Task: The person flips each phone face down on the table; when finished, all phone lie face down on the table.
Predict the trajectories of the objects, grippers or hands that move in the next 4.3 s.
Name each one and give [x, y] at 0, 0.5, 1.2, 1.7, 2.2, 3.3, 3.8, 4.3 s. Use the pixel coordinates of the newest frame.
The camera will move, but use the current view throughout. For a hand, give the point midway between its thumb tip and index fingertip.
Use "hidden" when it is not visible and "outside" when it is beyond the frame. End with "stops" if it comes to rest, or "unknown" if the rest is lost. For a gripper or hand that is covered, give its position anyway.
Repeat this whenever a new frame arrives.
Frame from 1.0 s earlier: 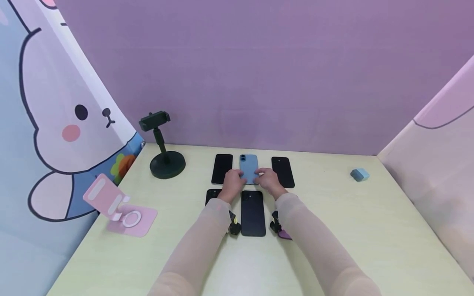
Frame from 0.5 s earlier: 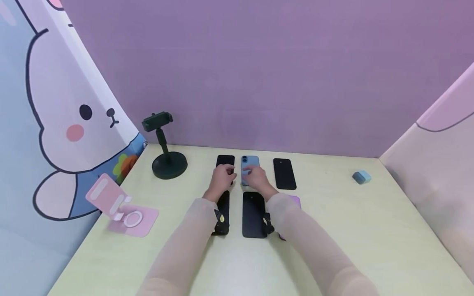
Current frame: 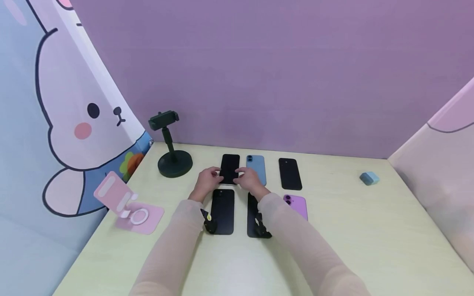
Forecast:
left hand: [220, 173] [220, 176] [219, 176] [219, 176] [226, 172] [230, 165] [227, 165] [219, 170]

